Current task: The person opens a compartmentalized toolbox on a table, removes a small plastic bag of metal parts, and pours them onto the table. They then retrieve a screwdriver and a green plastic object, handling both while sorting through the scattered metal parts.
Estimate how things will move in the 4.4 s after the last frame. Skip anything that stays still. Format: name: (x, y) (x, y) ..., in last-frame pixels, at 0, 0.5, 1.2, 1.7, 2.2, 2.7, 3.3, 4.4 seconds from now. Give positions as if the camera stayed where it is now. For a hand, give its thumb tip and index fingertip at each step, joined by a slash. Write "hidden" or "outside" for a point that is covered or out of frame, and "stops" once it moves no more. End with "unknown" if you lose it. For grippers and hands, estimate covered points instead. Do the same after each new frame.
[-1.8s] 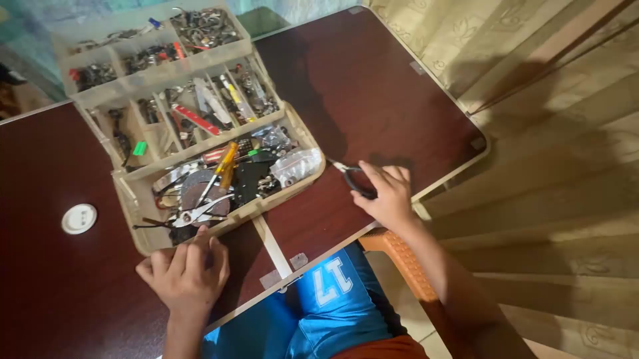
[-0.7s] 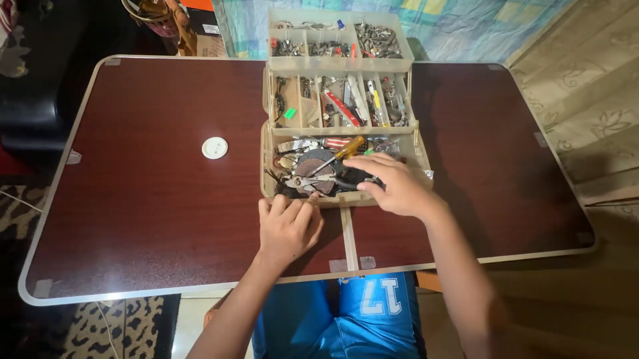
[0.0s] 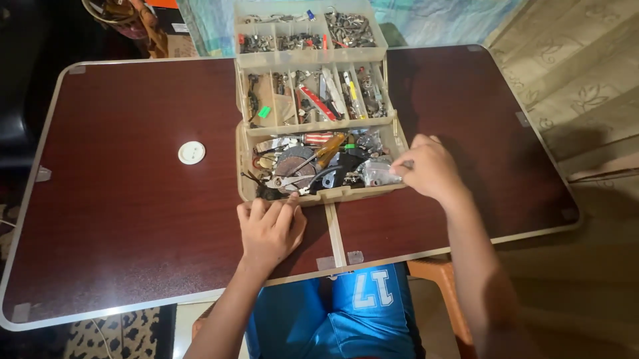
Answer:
beige compartment toolbox: (315, 108) (315, 108) (322, 111) (322, 109) (324, 107) (326, 109) (331, 127) (329, 115)
left hand: (297, 209)/(297, 197) (280, 205)/(277, 189) (257, 80)/(254, 53) (255, 71)/(259, 57) (247, 57)/(255, 68) (260, 54)/(261, 56) (266, 32)/(267, 16) outside
right hand: (393, 171)/(396, 167) (404, 117)/(412, 97) (370, 60)/(368, 46) (364, 61)/(366, 55) (375, 50)/(373, 63) (373, 62)/(373, 59) (374, 22)/(361, 2) outside

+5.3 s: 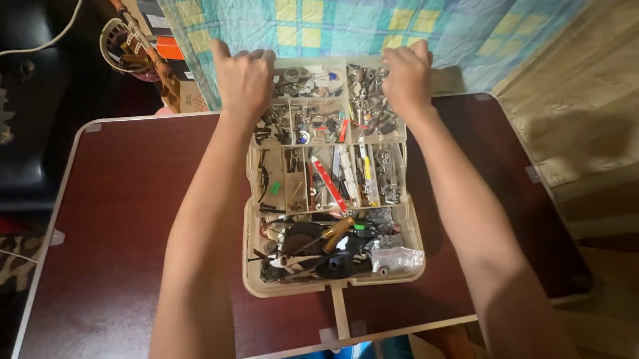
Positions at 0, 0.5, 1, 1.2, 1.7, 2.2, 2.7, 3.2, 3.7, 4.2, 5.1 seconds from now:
beige compartment toolbox: (332, 179) (331, 183) (337, 185) (340, 182) (334, 188) (334, 188) (340, 222) (341, 232) (341, 241) (337, 238) (331, 198)
left hand: (259, 60)/(267, 66) (257, 74)/(263, 93) (243, 142)/(235, 146) (249, 143)/(250, 149) (246, 144)/(257, 138) (239, 138)/(235, 117) (211, 238)/(232, 212) (242, 270)/(238, 243) (247, 289)/(240, 255) (313, 300)/(293, 276) (300, 240)/(292, 217)
right hand: (398, 66)/(382, 52) (378, 78)/(374, 87) (398, 130)/(392, 130) (393, 132)/(388, 130) (417, 121)/(412, 116) (413, 117)/(411, 104) (459, 221)/(453, 189) (448, 245)/(447, 221) (429, 264)/(445, 236) (372, 275)/(391, 267) (363, 225)/(365, 207)

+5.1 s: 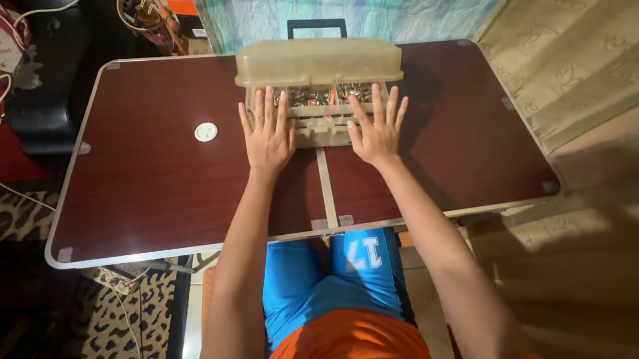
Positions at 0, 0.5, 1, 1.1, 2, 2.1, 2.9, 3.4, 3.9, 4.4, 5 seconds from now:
beige compartment toolbox: (319, 92) (316, 92) (316, 92) (316, 92) (320, 88) (319, 87) (317, 65) (320, 64) (318, 68) (321, 74) (321, 86)
left hand: (292, 119)/(285, 92) (309, 208)/(290, 171) (304, 207)/(286, 179) (304, 208)/(286, 180) (263, 97)/(253, 65) (261, 86)/(253, 56) (242, 16)/outside (237, 6)/outside (239, 6)/outside (231, 41)/(233, 26) (251, 68)/(242, 37)
right hand: (349, 120)/(348, 97) (345, 196)/(361, 156) (349, 191)/(360, 166) (350, 191)/(359, 166) (368, 92)/(382, 56) (373, 87)/(381, 56) (381, 4)/outside outside/(372, 13) (380, 12)/(384, 10) (375, 33)/(375, 34) (378, 50)/(372, 57)

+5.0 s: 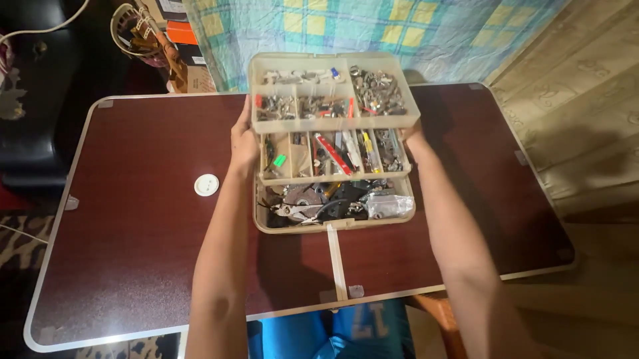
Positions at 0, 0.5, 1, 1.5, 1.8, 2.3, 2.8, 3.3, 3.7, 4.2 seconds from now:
small clear plastic bag: (389, 205) (389, 205) (389, 205) (389, 205) (389, 205) (389, 205) (384, 185) (386, 175) (344, 268) (329, 244)
left hand: (260, 128)/(252, 95) (260, 136)/(257, 119) (247, 153)/(249, 135) (311, 263)/(300, 240) (285, 245)/(270, 231) (278, 241)/(267, 232) (275, 243)/(266, 237) (311, 270)/(309, 270) (359, 307)/(327, 258) (329, 279)/(329, 274)
right hand: (396, 111)/(388, 114) (397, 123)/(390, 131) (421, 158)/(414, 144) (426, 208)/(422, 182) (411, 223)/(440, 188) (412, 201)/(419, 186) (404, 183)/(401, 184) (413, 178)/(403, 183) (354, 270)/(349, 277) (367, 246)/(361, 243)

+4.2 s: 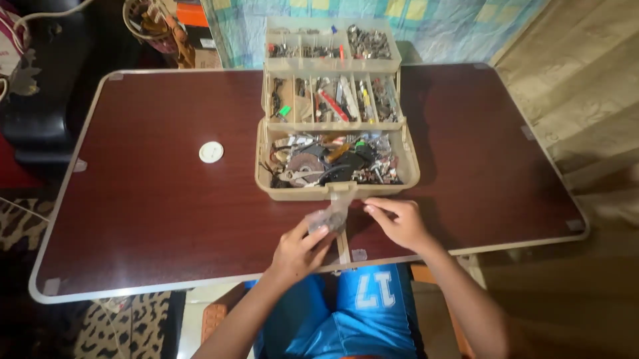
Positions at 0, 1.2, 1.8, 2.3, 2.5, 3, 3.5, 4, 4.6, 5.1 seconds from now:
small clear plastic bag: (332, 214) (310, 195) (322, 204) (349, 221) (342, 217) (341, 223) (343, 228) (345, 223) (334, 213) (339, 214)
left hand: (332, 238)/(331, 227) (306, 208)/(324, 200) (308, 212)/(326, 211) (328, 226)/(343, 228) (329, 225)/(341, 227) (331, 228)/(341, 217) (326, 222)/(334, 222) (355, 245)/(326, 196) (333, 234)/(314, 197) (323, 238)/(317, 202)
right hand: (370, 206)/(364, 203) (350, 221)/(357, 191) (362, 199)/(358, 191) (356, 230)/(350, 219) (363, 216)/(354, 218) (349, 214)/(344, 215) (347, 220)/(343, 217) (352, 201)/(349, 202) (360, 190)/(359, 188) (377, 200)/(377, 185)

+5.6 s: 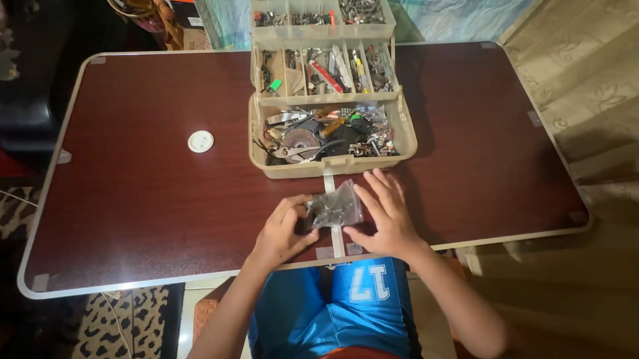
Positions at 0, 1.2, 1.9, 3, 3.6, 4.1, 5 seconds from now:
small clear plastic bag: (333, 207) (340, 215) (335, 204) (340, 184) (339, 188) (342, 194) (346, 197)
left hand: (318, 227)/(305, 218) (325, 214)/(325, 214) (314, 197)/(316, 195) (334, 191)/(323, 159) (326, 185)/(323, 178) (330, 185)/(326, 177) (323, 189)/(318, 184)
right hand: (344, 225)/(353, 186) (336, 235)/(336, 231) (355, 194)/(349, 196) (362, 161)/(358, 155) (353, 203)/(359, 179) (361, 201)/(366, 186) (381, 192)/(381, 186)

